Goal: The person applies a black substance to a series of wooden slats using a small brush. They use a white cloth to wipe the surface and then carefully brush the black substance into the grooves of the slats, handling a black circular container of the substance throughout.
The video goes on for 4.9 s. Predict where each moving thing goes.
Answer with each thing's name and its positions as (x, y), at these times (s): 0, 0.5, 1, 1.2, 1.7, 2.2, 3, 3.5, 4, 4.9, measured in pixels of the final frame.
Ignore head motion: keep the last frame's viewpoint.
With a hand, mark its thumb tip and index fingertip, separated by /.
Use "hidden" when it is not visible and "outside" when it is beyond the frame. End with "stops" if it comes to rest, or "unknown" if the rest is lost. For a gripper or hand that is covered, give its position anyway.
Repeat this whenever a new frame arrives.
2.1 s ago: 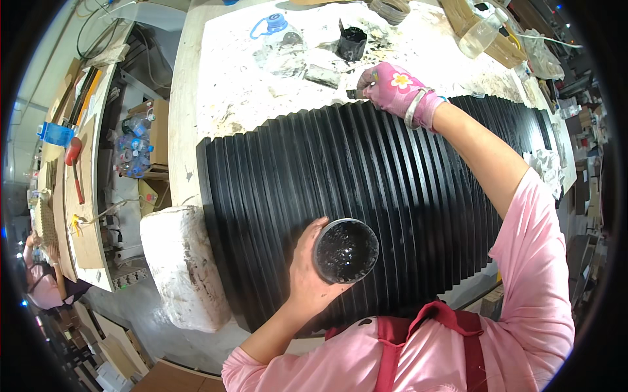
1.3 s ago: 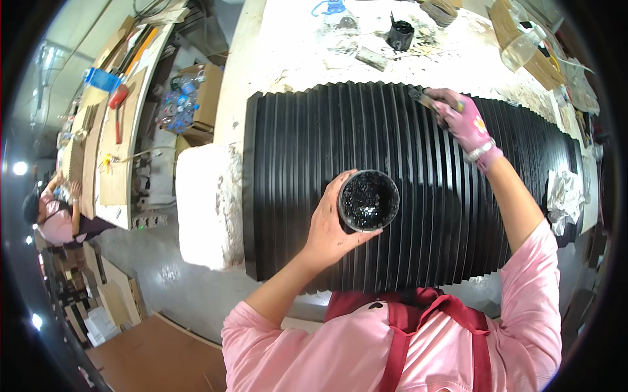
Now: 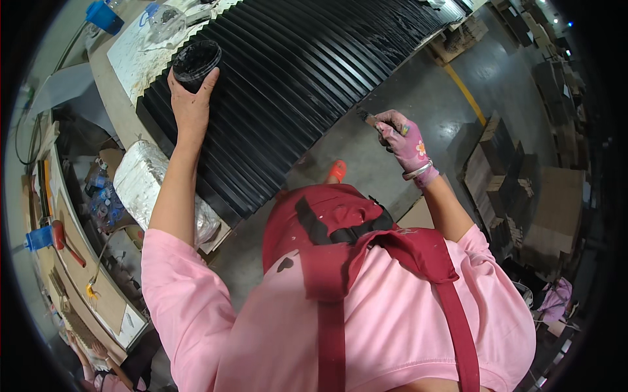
round clear jar of black paste: (196, 64) (199, 68) (200, 67) (207, 61) (199, 68) (198, 68) (203, 68) (208, 69) (196, 73) (435, 60)
small wooden-handled brush: (370, 119) (338, 143) (340, 134) (365, 125) (358, 124) (371, 117) (373, 115) (359, 107) (365, 108) (459, 48)
left hand: (218, 70)/(180, 61) (222, 72)/(179, 65) (225, 73)/(181, 65) (226, 70)/(182, 63) (222, 72)/(180, 66) (219, 74)/(177, 69) (228, 73)/(184, 66) (229, 76)/(185, 68) (216, 81)/(178, 73) (443, 81)/(421, 39)
right hand: (378, 123)/(375, 123) (350, 149)/(346, 144) (352, 139)/(351, 133) (371, 132)/(368, 128) (365, 130)/(364, 126) (378, 125)/(378, 120) (377, 117)/(375, 111) (367, 114)/(362, 104) (374, 115)/(367, 107) (473, 60)/(463, 46)

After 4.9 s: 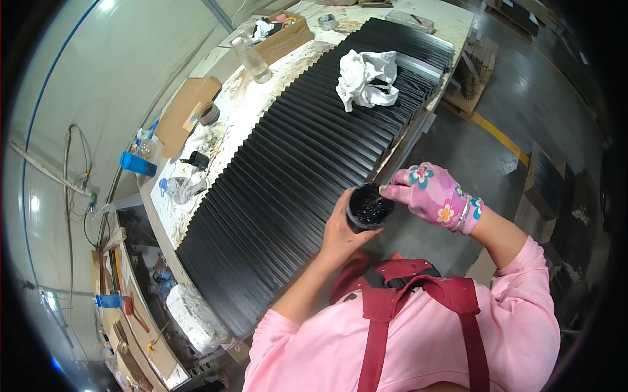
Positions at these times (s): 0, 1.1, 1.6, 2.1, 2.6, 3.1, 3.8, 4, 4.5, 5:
round clear jar of black paste: (369, 208) (311, 160) (347, 82) (316, 71) (308, 86) stops
small wooden-handled brush: (380, 194) hidden (357, 63) (365, 39) (352, 31) (349, 30) (350, 34) (351, 39) stops
left hand: (380, 230)/(351, 188) (333, 172)/(292, 150) (361, 93)/(328, 72) (331, 77)/(301, 72) (325, 89)/(292, 87) stops
right hand: (405, 198)/(386, 189) (325, 134)/(320, 130) (370, 62)/(359, 56) (375, 35)/(370, 38) (355, 25)/(356, 25) (351, 27)/(352, 26) (351, 30)/(351, 28) (352, 32)/(352, 30) (355, 32)/(356, 33) (354, 35)/(356, 36)

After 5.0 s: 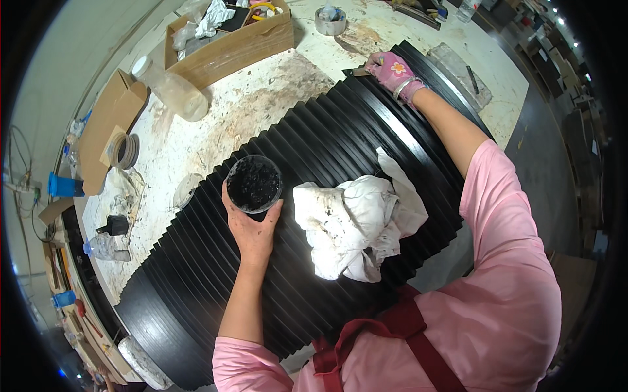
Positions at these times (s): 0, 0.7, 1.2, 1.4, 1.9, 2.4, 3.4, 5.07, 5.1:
round clear jar of black paste: (254, 184) (256, 184) (250, 185) (251, 186) (252, 179) (256, 181) (259, 183) (254, 288) (259, 291)
small wooden-handled brush: (357, 72) (356, 64) (308, 143) (321, 179) (326, 237) (495, 196) (498, 189) (280, 249) (285, 250)
left hand: (282, 201)/(228, 176) (276, 201)/(226, 178) (258, 197)/(218, 180) (256, 192)/(218, 174) (261, 184)/(226, 164) (272, 184)/(223, 165) (273, 186)/(229, 163) (295, 294)/(249, 242) (295, 297)/(256, 243)
right hand: (365, 67)/(368, 67) (363, 65)/(363, 63) (339, 153)/(328, 138) (355, 190)/(342, 175) (354, 247)/(344, 229) (497, 204)/(496, 197) (501, 195)/(497, 189) (295, 320)/(291, 238) (294, 323)/(292, 237)

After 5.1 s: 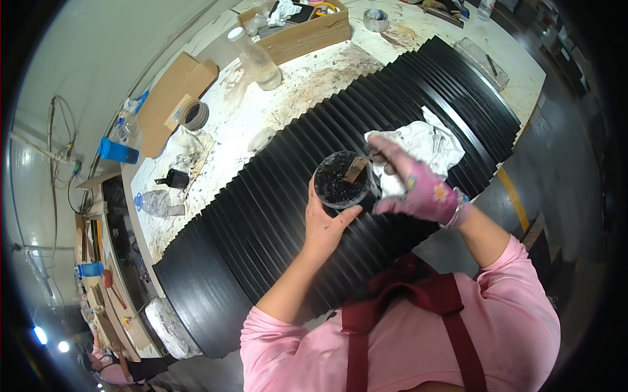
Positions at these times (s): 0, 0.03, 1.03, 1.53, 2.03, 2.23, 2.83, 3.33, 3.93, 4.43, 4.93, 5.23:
round clear jar of black paste: (342, 180) (347, 181) (372, 205) (370, 193) (360, 202) (352, 192) (242, 91) (248, 96) (249, 90) stops
small wooden-handled brush: (355, 170) (360, 170) (380, 193) hidden hidden hidden hidden hidden hidden hidden hidden hidden
crumpled white cloth: (420, 150) (420, 150) (420, 150) (420, 150) (420, 150) (420, 150) (417, 160) (413, 165) (420, 158) (413, 157) (402, 169) (402, 169)
round translucent lid: (261, 139) (261, 139) (259, 134) (341, 195) (333, 212) (325, 202) (239, 81) (244, 86) stops
left hand: (366, 212)/(328, 166) (367, 212)/(334, 167) (267, 114)/(263, 122) (376, 219)/(360, 163) (358, 229)/(346, 171) (345, 213)/(328, 157) (249, 89)/(228, 75) (257, 90)/(230, 72) (266, 176)/(253, 157) (213, 275)/(203, 268) (231, 271)/(214, 259) (230, 275)/(210, 261)
right hand: (376, 209)/(373, 144) (373, 216)/(371, 146) (372, 241)/(376, 174) (363, 231)/(362, 174) (356, 230)/(353, 174) (349, 224)/(352, 162) (404, 201)/(404, 171) (392, 197)/(388, 175) (405, 183)/(403, 163) (407, 168)/(401, 157) (318, 194)/(304, 174) (191, 213)/(188, 201)

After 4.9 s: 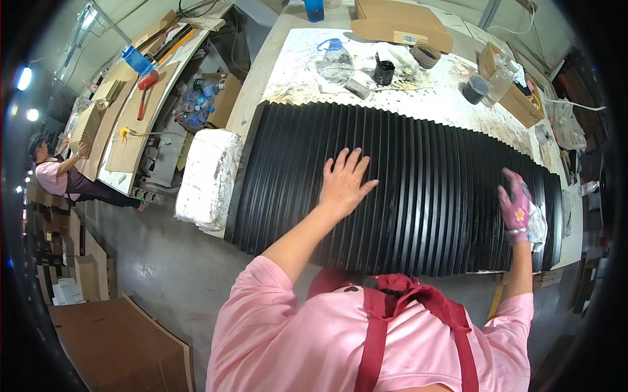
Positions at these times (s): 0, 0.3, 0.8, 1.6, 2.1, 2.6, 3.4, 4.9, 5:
grey and black sponge block: (357, 88) (357, 88) (353, 87) (407, 93) (400, 79) (386, 62) (384, 67) (387, 70) (391, 70)
flat black stirring stick: (378, 58) (378, 58) (378, 58) (360, 59) (366, 59) (365, 52) (369, 59) (367, 65) (367, 65)
left hand: (373, 182)/(365, 158) (372, 184)/(361, 156) (375, 188)/(363, 159) (364, 54)/(354, 50) (368, 54)/(362, 57) (356, 44)/(356, 48) (353, 58)/(356, 61) (355, 64)/(357, 69) (356, 62)/(357, 67)
right hand: (501, 190)/(504, 172) (390, 106)/(392, 97) (356, 95)/(362, 85) (413, 92)/(410, 97) (405, 78)/(401, 82) (386, 68)/(393, 64) (395, 63)/(388, 67) (398, 68)/(393, 71) (400, 69)/(396, 71)

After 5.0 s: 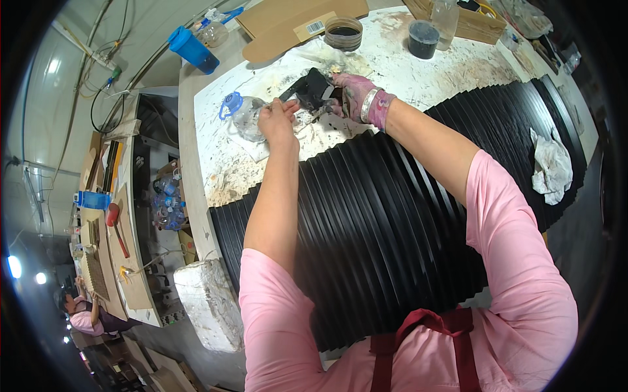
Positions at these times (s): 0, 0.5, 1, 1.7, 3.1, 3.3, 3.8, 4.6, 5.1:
grey and black sponge block: (319, 83) (302, 80) (303, 67) (299, 59) (311, 70) (303, 63) (309, 61) (329, 74) (345, 87)
flat black stirring stick: (290, 92) (284, 83) (299, 84) (302, 76) (286, 81) (297, 83) (293, 83) (295, 85) (288, 88)
left hand: (275, 98)/(281, 102) (282, 82)/(284, 87) (295, 83)/(292, 89) (297, 80)/(291, 84) (276, 79)/(279, 84) (289, 80)/(292, 85) (290, 83)/(285, 89) (290, 82)/(288, 89) (267, 120)/(258, 115)
right hand: (328, 75)/(325, 79) (304, 85)/(314, 76) (305, 74)/(312, 71) (303, 63)/(305, 65) (316, 76)/(320, 65) (304, 70)/(313, 59) (317, 60)/(311, 61) (342, 83)/(335, 72) (364, 76)/(350, 87)

